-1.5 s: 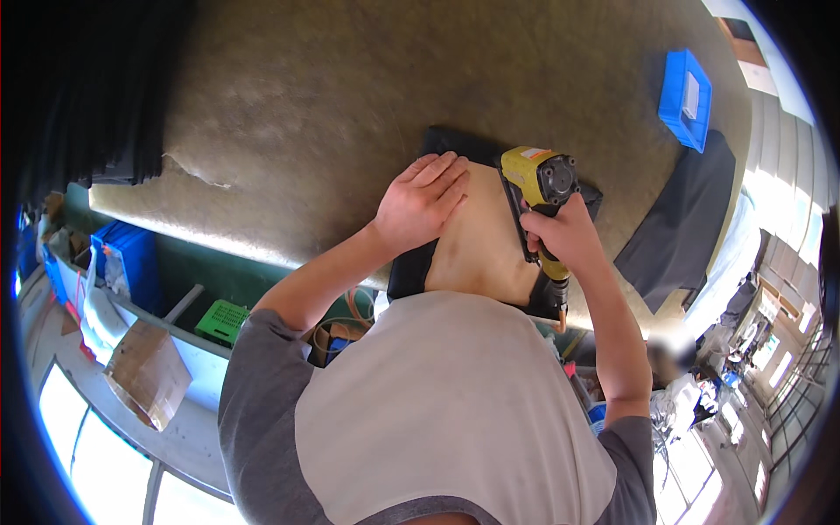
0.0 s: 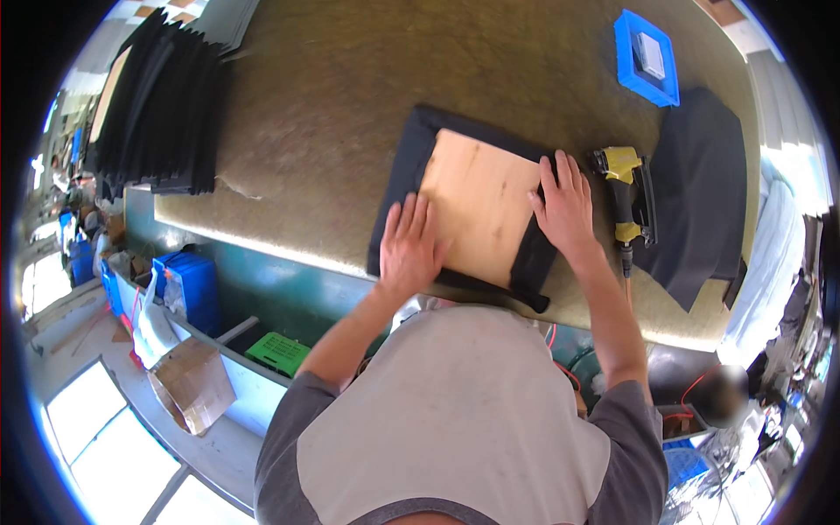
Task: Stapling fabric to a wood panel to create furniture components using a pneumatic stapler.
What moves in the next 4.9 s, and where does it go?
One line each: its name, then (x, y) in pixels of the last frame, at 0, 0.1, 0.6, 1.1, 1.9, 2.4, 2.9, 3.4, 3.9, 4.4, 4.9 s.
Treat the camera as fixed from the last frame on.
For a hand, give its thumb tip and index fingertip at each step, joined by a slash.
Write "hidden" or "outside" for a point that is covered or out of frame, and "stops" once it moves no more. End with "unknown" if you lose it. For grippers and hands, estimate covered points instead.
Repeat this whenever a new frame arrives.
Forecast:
wood panel wrapped in black fabric: (472, 207) (462, 189) (429, 217) (439, 214) (449, 226) (446, 226) (450, 225) (447, 217) (438, 223) (437, 226) (443, 222)
yellow and black pneumatic stapler: (625, 194) (625, 194) (625, 194) (625, 194) (625, 194) (625, 195) (566, 188) (575, 164) (540, 152) stops
left hand: (441, 238)/(429, 201) (439, 191)/(424, 157) (463, 220)/(478, 205) (460, 136)/(457, 100) (500, 174)/(511, 158) (512, 194)/(517, 166) (513, 200)/(516, 178) (382, 183)/(358, 161) (373, 177)/(370, 170) (414, 203)/(398, 182) (390, 220)/(385, 210)
right hand: (538, 189)/(552, 157) (526, 205)/(545, 174) (529, 161)/(531, 153) (506, 130)/(508, 127) (518, 188)/(514, 175) (616, 204)/(636, 183) (557, 205)/(556, 203) (571, 181)/(582, 156) (407, 150)/(402, 143) (389, 167)/(378, 163) (405, 208)/(393, 192)

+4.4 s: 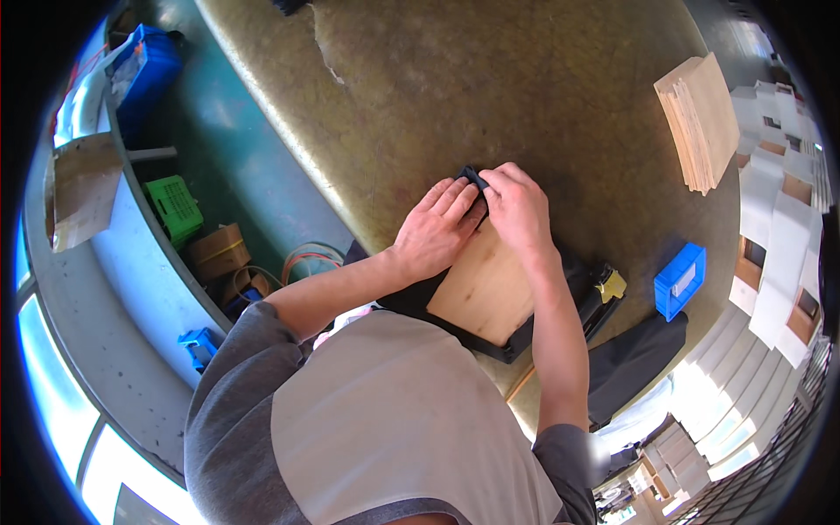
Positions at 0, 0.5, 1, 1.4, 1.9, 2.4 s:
yellow and black pneumatic stapler: (598, 302) (598, 302) (598, 302) (594, 309) (514, 256) (502, 242)
left hand: (475, 232)/(480, 203) (450, 231)/(455, 220) (447, 244)/(461, 206) (454, 235)/(466, 213) (451, 242)/(462, 225) (447, 243)/(461, 225)
right hand: (488, 186)/(483, 173) (463, 227)/(467, 205) (513, 278)/(524, 260) (585, 303)/(607, 295) (504, 270)/(503, 259) (495, 256)/(495, 254)

